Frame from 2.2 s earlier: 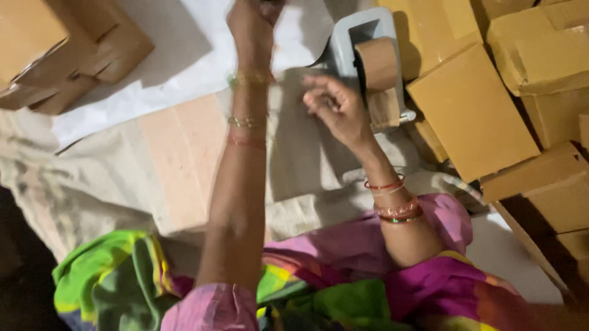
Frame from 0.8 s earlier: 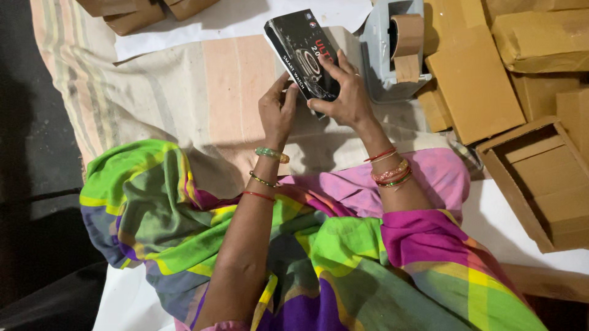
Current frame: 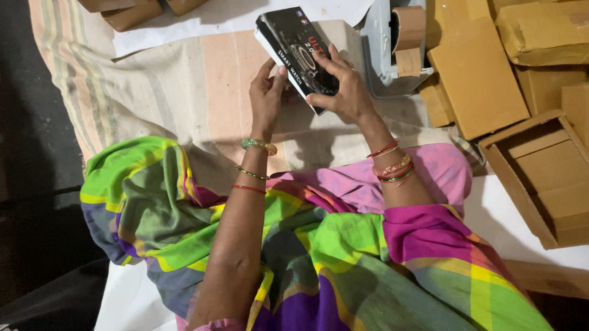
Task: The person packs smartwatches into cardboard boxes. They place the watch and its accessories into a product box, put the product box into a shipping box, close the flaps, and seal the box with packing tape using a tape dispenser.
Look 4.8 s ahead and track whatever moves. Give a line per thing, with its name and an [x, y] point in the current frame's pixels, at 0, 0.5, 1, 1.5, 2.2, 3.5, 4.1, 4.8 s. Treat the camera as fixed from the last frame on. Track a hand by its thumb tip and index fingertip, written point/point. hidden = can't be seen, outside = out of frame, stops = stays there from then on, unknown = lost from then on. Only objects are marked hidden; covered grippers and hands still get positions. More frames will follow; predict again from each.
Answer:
black smartwatch product box: [294, 57] [299, 59] [314, 61] [310, 67] [310, 68] [308, 67] [305, 65] [314, 63]
left hand: [283, 67]/[282, 55] [276, 74]/[247, 48] [279, 76]/[268, 73] [263, 73]/[254, 66] [258, 74]/[257, 68] [261, 72]/[255, 66] [263, 72]/[248, 66] [273, 70]/[255, 61]
right hand: [311, 102]/[315, 53] [331, 105]/[315, 46] [311, 96]/[327, 35] [411, 47]/[409, 32] [406, 51]/[410, 31] [292, 115]/[294, 57] [408, 33]/[424, 11] outside

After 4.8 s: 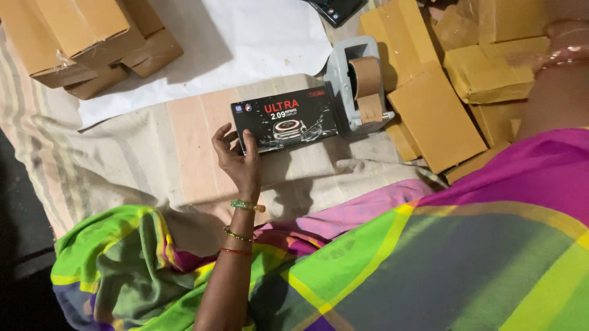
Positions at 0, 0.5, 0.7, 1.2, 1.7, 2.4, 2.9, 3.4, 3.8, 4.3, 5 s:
black smartwatch product box: [285, 120] [289, 117] [241, 127] [195, 128] [374, 87] [327, 130] [337, 122] [282, 117] [286, 119] [284, 122] [282, 125]
brown cardboard shipping box: hidden hidden [378, 43] [283, 134] [281, 128] [274, 123] [276, 118] [276, 119] [283, 117] stops
left hand: [247, 130]/[228, 124] [241, 128]/[246, 128] [192, 156]/[203, 156] [125, 167]/[140, 167] [251, 115]/[252, 108] [243, 126]/[247, 89] [238, 135]/[241, 88] [246, 139]/[246, 88] [243, 142]/[246, 91] [243, 141]/[246, 92] [252, 133]/[241, 92]

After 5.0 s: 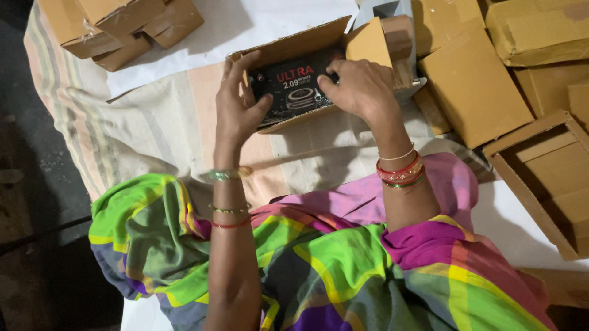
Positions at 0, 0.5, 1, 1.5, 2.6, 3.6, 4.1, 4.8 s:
strip of brown packing tape: [400, 75] [400, 75] [400, 75] [400, 75] [400, 75] [392, 72] [404, 94] [419, 90]
left hand: [267, 98]/[256, 53] [285, 91]/[263, 56] [296, 106]/[257, 43] [284, 102]/[257, 78] [289, 94]/[266, 69] [338, 108]/[310, 64] [339, 107]/[310, 62] [300, 86]/[300, 78]
right hand: [322, 80]/[331, 71] [355, 44]/[359, 43] [342, 87]/[342, 72] [343, 80]/[339, 34] [333, 78]/[337, 40] [394, 67]/[397, 74] [409, 86]/[405, 91] [419, 97]/[417, 97]

